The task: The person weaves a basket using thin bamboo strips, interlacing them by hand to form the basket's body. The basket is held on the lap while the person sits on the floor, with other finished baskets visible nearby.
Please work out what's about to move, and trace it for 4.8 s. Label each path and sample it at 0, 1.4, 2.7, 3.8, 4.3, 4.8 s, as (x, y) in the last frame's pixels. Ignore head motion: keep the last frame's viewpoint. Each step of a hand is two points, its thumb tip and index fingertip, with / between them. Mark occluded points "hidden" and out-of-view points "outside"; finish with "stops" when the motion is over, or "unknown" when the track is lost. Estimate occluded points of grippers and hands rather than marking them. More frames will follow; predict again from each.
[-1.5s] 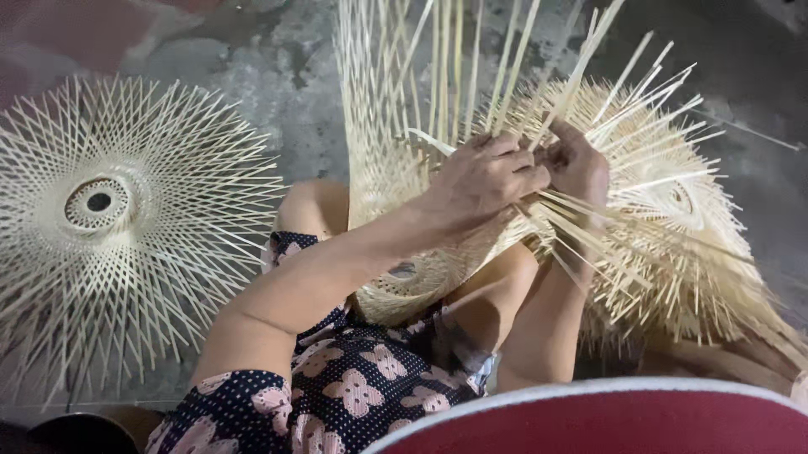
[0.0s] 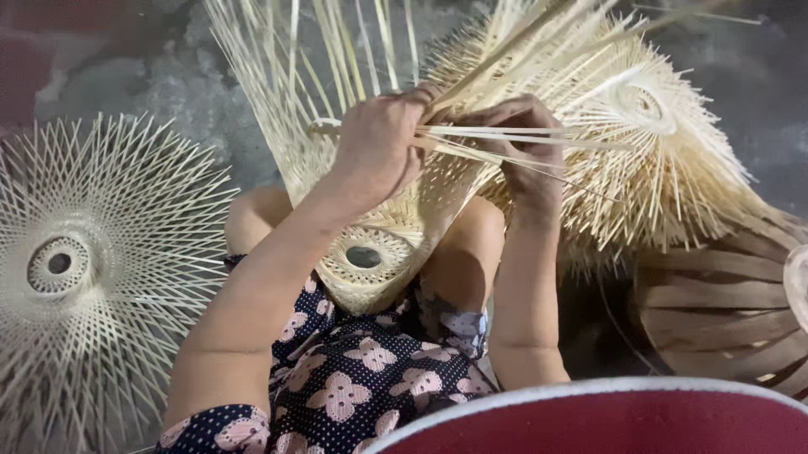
partly woven bamboo basket with long loose strips: (385, 206) (413, 199) (409, 195) (396, 196) stops
left hand: (401, 123)/(418, 114) (420, 118)/(430, 92) (416, 133)/(432, 99) (419, 130)/(409, 102) (410, 113)/(427, 111) (408, 114)/(418, 117)
right hand: (484, 133)/(495, 123) (472, 143)/(471, 127) (470, 101)/(472, 96) (453, 187)/(465, 138) (457, 185)/(460, 141) (461, 181)/(463, 161)

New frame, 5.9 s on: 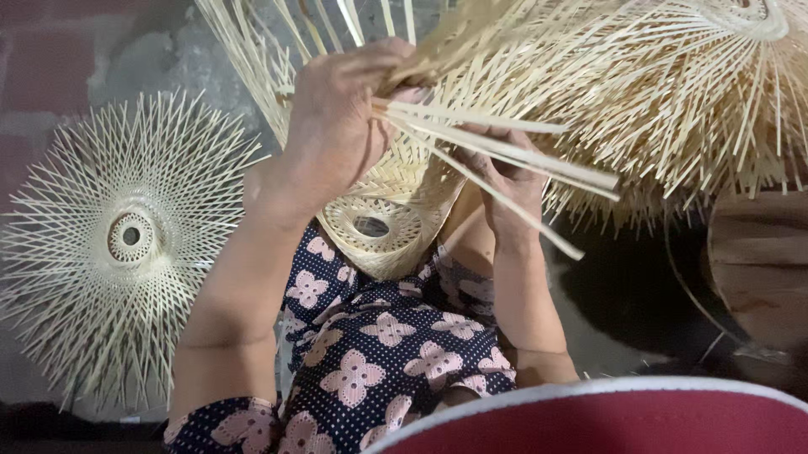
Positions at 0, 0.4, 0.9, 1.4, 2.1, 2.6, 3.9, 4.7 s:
left hand: (425, 77)/(429, 79) (417, 77)/(416, 51) (442, 77)/(440, 77) (433, 74)/(435, 80) (421, 71)/(423, 96) (414, 72)/(435, 56) (438, 74)/(447, 94) (404, 83)/(408, 64)
right hand: (468, 150)/(474, 129) (471, 139)/(476, 120) (453, 95)/(453, 66) (449, 88)/(455, 70) (457, 115)/(456, 92) (478, 123)/(484, 107) (422, 129)/(430, 106) (460, 99)/(461, 93)

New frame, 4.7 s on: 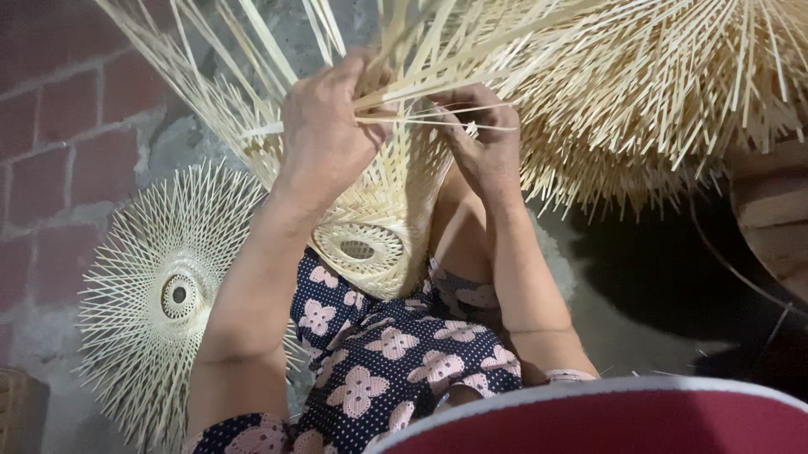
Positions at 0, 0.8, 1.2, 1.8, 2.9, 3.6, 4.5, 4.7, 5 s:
left hand: (377, 104)/(377, 88) (392, 113)/(386, 69) (384, 105)/(389, 97) (368, 106)/(375, 106) (391, 123)/(393, 92) (404, 121)/(405, 131) (398, 126)/(425, 81) (420, 116)/(444, 98) (385, 129)/(405, 87)
right hand: (434, 107)/(435, 101) (443, 139)/(442, 114) (412, 112)/(417, 96) (424, 130)/(425, 114) (424, 131)/(429, 121) (422, 138)/(418, 120) (461, 129)/(464, 111) (440, 109)/(446, 89) (478, 111)/(482, 96)

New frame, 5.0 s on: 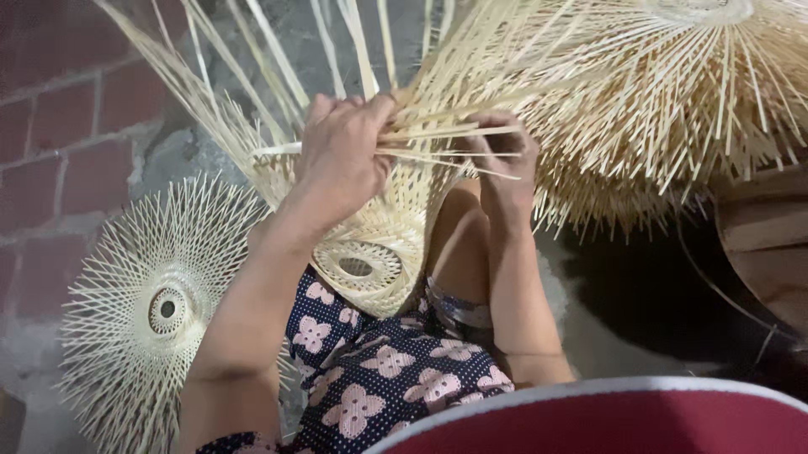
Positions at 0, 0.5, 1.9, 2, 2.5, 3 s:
partly woven bamboo basket with long loose strips: (372, 212) (378, 211) (366, 207) (366, 207) (365, 202) (367, 195)
left hand: (381, 149)/(401, 110) (383, 148)/(409, 114) (405, 124)/(407, 122) (401, 118)/(415, 120) (413, 130)/(414, 112) (426, 119)/(419, 94)
right hand: (469, 134)/(473, 120) (439, 149)/(444, 121) (421, 143)/(427, 111) (409, 146)/(413, 121) (432, 131)/(438, 113) (436, 135)/(441, 122)

